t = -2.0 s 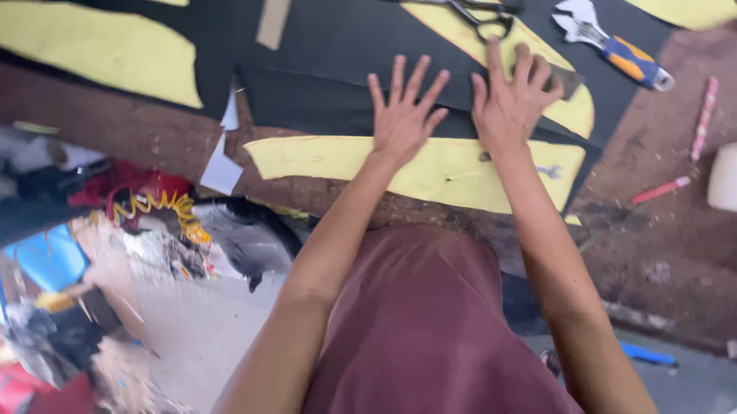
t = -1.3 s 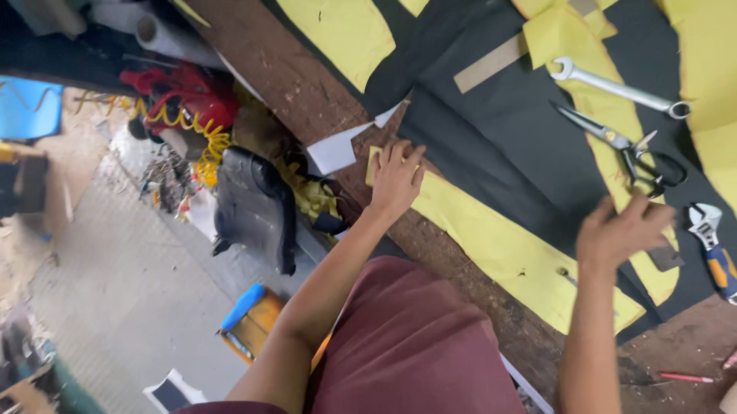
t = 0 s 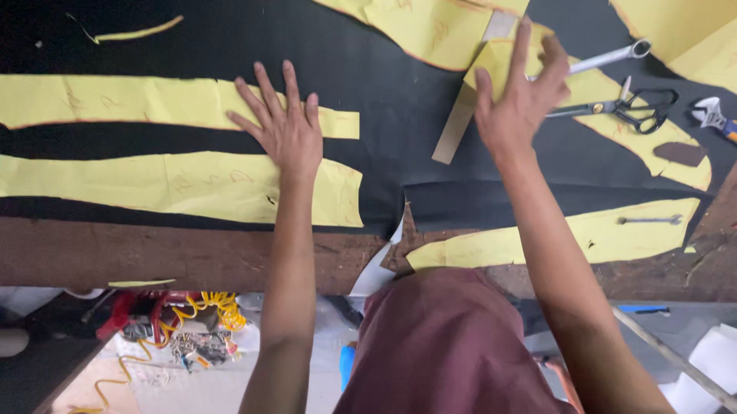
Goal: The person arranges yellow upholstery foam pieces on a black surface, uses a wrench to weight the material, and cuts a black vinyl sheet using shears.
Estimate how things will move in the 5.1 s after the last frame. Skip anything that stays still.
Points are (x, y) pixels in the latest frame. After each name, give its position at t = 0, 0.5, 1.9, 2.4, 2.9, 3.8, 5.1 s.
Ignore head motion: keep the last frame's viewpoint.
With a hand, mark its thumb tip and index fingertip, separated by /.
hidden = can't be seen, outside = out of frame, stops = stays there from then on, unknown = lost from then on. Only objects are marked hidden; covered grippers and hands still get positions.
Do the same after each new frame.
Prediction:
white chalk stick: (625, 89) (625, 89) (625, 89) (604, 109) (579, 133) (324, 219) (346, 205)
left hand: (314, 91)/(287, 58) (352, 86)/(321, 49) (429, 74)/(428, 32) (412, 59)/(402, 17) (367, 160)/(355, 131) (325, 202)/(302, 172) (326, 201)/(301, 171)
right hand: (482, 80)/(527, 33) (491, 59)/(526, 11) (664, 26)/(708, 1) (623, 79)/(638, 68) (595, 101)/(587, 104) (337, 205)/(329, 204) (360, 191)/(356, 189)

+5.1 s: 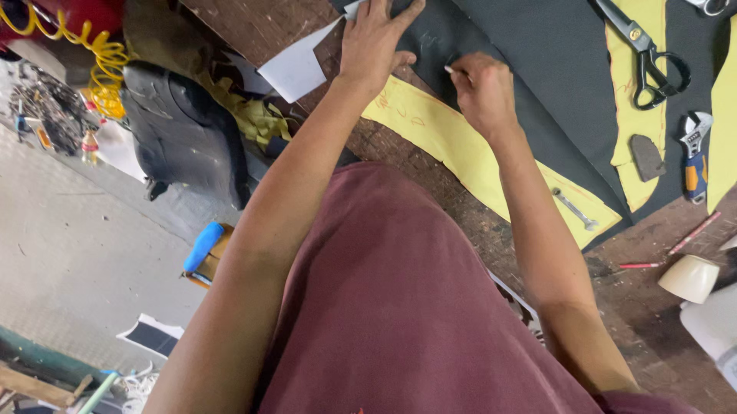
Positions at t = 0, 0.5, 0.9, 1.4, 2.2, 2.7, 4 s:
yellow curved pattern piece: (478, 159) (478, 159) (478, 159) (478, 159) (491, 238) (469, 218) (473, 245)
small silver wrench: (573, 208) (573, 208) (573, 208) (610, 240) (640, 364) outside hidden
white chalk stick: (449, 70) (458, 80) (466, 73) (644, 226) (656, 351) hidden (632, 356)
left hand: (408, 63)/(419, 5) (429, 74)/(446, 16) (427, 78)/(446, 23) (507, 186)/(526, 159) (596, 362)/(653, 354) (606, 380)/(680, 344) (589, 359)/(635, 325)
right hand: (460, 72)/(458, 67) (465, 78)/(464, 73) (469, 78)/(470, 74) (620, 225)/(621, 218) (607, 335)/(620, 321) (603, 390)/(612, 369) (603, 344)/(602, 338)

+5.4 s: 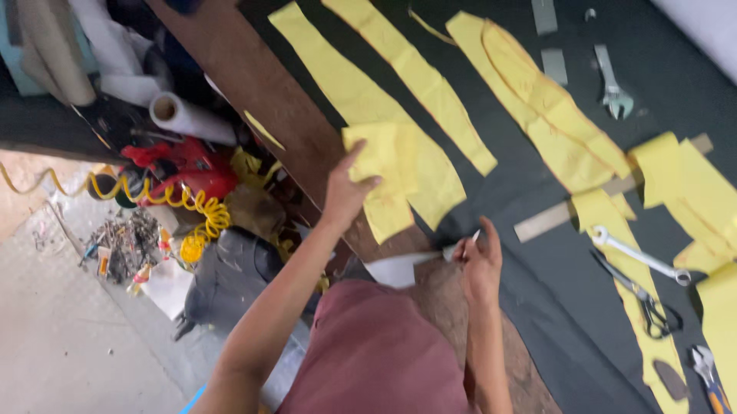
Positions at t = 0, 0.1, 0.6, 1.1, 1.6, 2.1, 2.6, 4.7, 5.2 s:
yellow curved pattern piece: (383, 170) (353, 133) outside outside hidden hidden hidden hidden hidden
large silver combination wrench: (640, 255) (640, 255) (640, 255) (640, 255) (640, 255) hidden hidden (557, 245) (303, 92)
white chalk stick: (473, 238) (458, 234) hidden hidden hidden hidden (551, 409) hidden hidden
black vinyl strip with white backing: (397, 269) (397, 269) (397, 269) (397, 269) (397, 269) (397, 269) (484, 375) (469, 341) (469, 341)
left hand: (380, 182)/(363, 141) (355, 149)/(331, 107) outside outside (392, 35)/(398, 20) (401, 178)/(419, 173) (424, 331)/(439, 330) (288, 101)/(266, 71) (287, 104)/(263, 69)
right hand: (470, 241)/(479, 222) (455, 241)/(469, 216) (366, 145)/(366, 139) (361, 162)/(365, 149) (365, 201)/(373, 187) (409, 307)/(435, 307) (548, 389)/(543, 393) (546, 218)/(556, 213) (305, 90)/(300, 80)

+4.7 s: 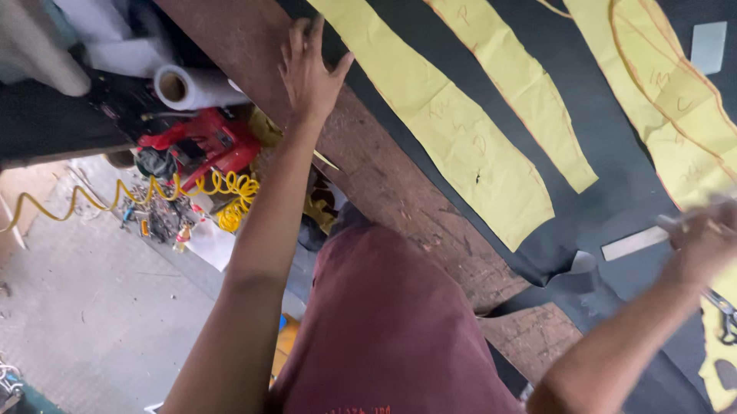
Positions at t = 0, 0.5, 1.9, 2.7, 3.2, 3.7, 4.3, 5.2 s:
large silver combination wrench: (682, 225) (348, 21) (395, 53) stops
black-handled shears: (721, 308) (721, 308) (721, 308) (721, 308) (721, 308) (684, 331) (637, 359) (495, 325)
white chalk stick: hidden hidden (555, 328) (658, 340) stops
left hand: (349, 58)/(318, 18) (347, 60)/(311, 10) (454, 212)/(470, 195) (502, 317)/(516, 311) (494, 302)/(500, 292) (538, 260)/(557, 253) (549, 280)/(596, 259) (549, 279)/(596, 259)
right hand: (708, 223)/(722, 216) (376, 42)/(367, 28) (552, 308)/(574, 301) (660, 344)/(673, 338) unknown

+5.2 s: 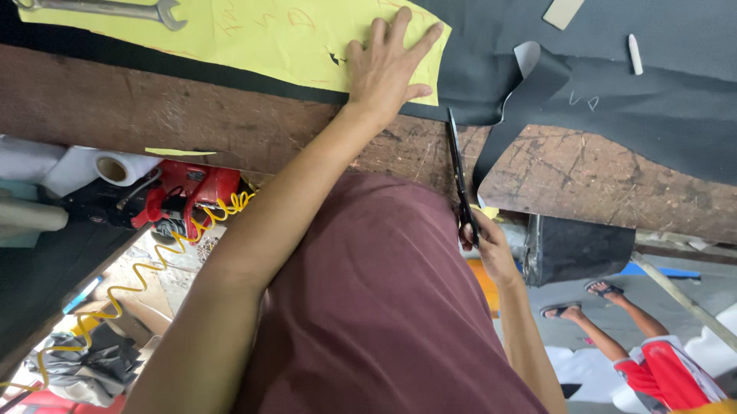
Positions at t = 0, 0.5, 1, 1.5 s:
black-handled shears: (461, 184) (451, 158) (428, 127) (393, 100)
right hand: (466, 225)/(456, 213) (460, 219)/(454, 210) (442, 210)/(435, 201) (425, 195)/(417, 192)

